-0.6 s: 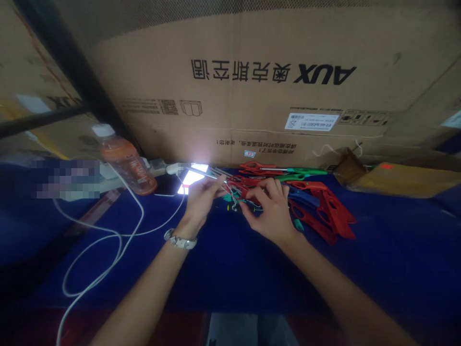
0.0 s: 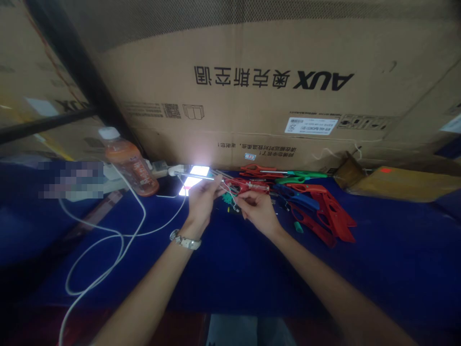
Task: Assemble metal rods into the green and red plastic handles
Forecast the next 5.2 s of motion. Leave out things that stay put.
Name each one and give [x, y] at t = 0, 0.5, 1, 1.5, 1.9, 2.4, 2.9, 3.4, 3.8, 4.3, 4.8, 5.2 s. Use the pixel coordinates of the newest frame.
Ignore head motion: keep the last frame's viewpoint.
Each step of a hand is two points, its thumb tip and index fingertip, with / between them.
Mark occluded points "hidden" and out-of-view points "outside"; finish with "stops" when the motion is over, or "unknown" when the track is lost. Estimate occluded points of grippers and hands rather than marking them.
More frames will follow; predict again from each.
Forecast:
short white wire: [232, 196] [239, 195] [235, 197] [239, 198] [238, 195] [239, 194] [236, 198] [235, 194] [239, 192] stops
left hand: [225, 176]/[220, 182] [223, 176]/[219, 181] [228, 177]/[225, 180] [231, 180]/[227, 184] [233, 180]/[228, 185] [238, 183]/[233, 189] [229, 178]/[225, 184] stops
right hand: [233, 197]/[235, 202] [244, 197]/[251, 204] [240, 205]/[242, 209] [242, 190]/[239, 188] [245, 194]/[243, 198] [242, 193]/[239, 197] [253, 205]/[254, 207] [242, 204]/[241, 201] [250, 203]/[247, 197] [249, 205]/[245, 204] [251, 202]/[245, 199] [252, 202]/[246, 197]

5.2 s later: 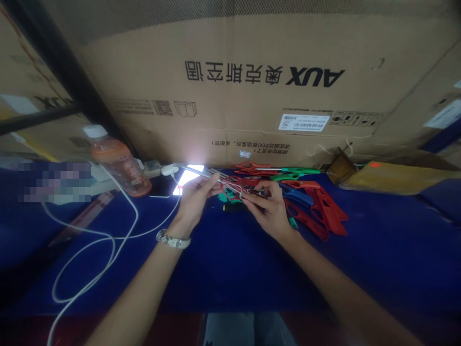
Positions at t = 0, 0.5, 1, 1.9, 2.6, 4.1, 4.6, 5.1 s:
metal rod with red handle: [220, 183] [221, 184] [221, 184] [222, 184] [225, 184] [228, 187] stops
short white wire: [235, 189] [236, 191] [235, 193] [236, 192] [237, 191] [235, 193] [236, 197] [237, 199]
left hand: [221, 175]/[218, 180] [222, 176]/[219, 182] [224, 177]/[219, 183] [224, 177]/[221, 182] [226, 178]/[224, 183] [235, 183]/[229, 191] stops
right hand: [247, 199]/[240, 195] [244, 202]/[245, 190] [244, 204]/[242, 194] [245, 201]/[241, 199] [243, 201]/[247, 187] [241, 195]/[236, 199] [234, 195]/[234, 193] [235, 197]/[237, 203]

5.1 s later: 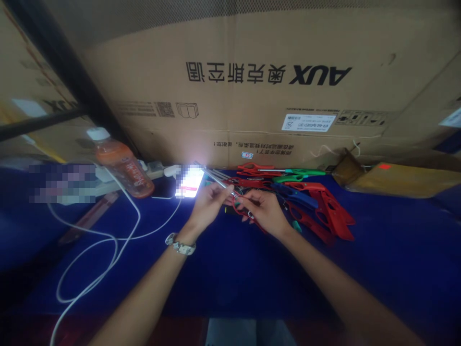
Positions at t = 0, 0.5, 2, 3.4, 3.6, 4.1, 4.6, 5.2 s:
short white wire: [239, 201] [244, 208] [242, 208] [243, 205] [244, 207] hidden hidden [245, 210]
right hand: [237, 199]/[239, 205] [237, 200]/[237, 203] [239, 197]/[250, 200] [243, 202]/[246, 212] [244, 203]/[247, 213] [240, 199]/[240, 198] [240, 198]/[242, 199] [243, 203]/[241, 203]

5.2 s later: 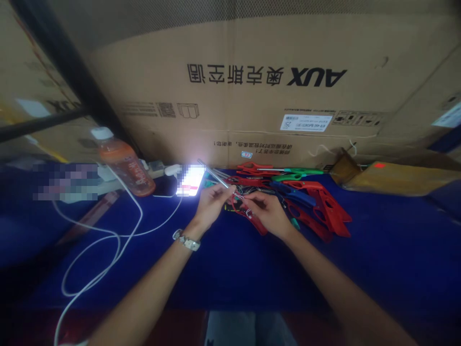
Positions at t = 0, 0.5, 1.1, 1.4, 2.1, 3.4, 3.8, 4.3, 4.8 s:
left hand: [237, 187]/[234, 197] [236, 185]/[232, 195] [237, 185]/[233, 194] [240, 187]/[237, 194] [243, 195]/[240, 189] [241, 192]/[237, 187] [237, 184]/[233, 192] [236, 186]/[232, 194] [232, 184]/[228, 194]
right hand: [242, 201]/[240, 201] [245, 202]/[239, 201] [242, 197]/[248, 202] [244, 199]/[250, 204] [244, 199]/[248, 205] [246, 201]/[243, 202] [244, 202]/[241, 203] [245, 204]/[240, 203] [240, 204]/[237, 204]

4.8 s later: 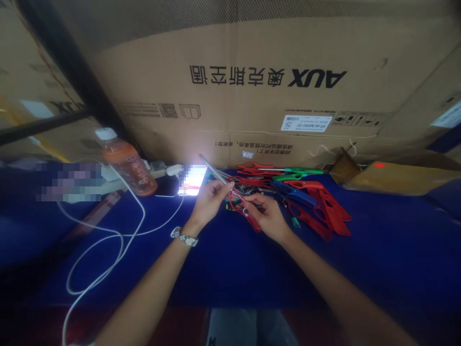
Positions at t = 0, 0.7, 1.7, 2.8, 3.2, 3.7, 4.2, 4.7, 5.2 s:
metal rod with red handle: [233, 190] [223, 196] [224, 189] [228, 193] [230, 194] [231, 193] stops
short white wire: [242, 206] [231, 212] [236, 204] [239, 207] [240, 209] [240, 208] hidden hidden hidden
small green plastic piece with wires: hidden [232, 193] [246, 181] [247, 194] [243, 201] [249, 193] [243, 193] [235, 205] [237, 202]
left hand: [235, 184]/[231, 194] [226, 186]/[222, 192] [225, 179]/[222, 188] [231, 183]/[226, 193] [234, 185]/[228, 195] stops
right hand: [243, 204]/[239, 203] [240, 199]/[237, 197] [246, 186]/[247, 183] [249, 193]/[246, 187] [244, 193]/[236, 188] [250, 192]/[243, 194] [241, 201]/[239, 189] [233, 206]/[231, 203] [236, 205]/[231, 202]

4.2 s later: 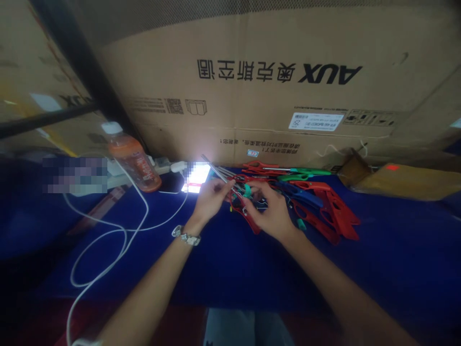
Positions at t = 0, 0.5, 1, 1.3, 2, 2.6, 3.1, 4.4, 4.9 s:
small green plastic piece with wires: [247, 191] [239, 203] [241, 200] [251, 197] [246, 191] [249, 186] [247, 192] stops
right hand: [245, 199]/[244, 187] [236, 205]/[235, 201] [240, 203]/[234, 200] [249, 203]/[244, 192] [245, 197]/[241, 184] [248, 195]/[246, 181] [247, 199]/[247, 191] [243, 198]/[246, 196] [249, 200]/[248, 196]

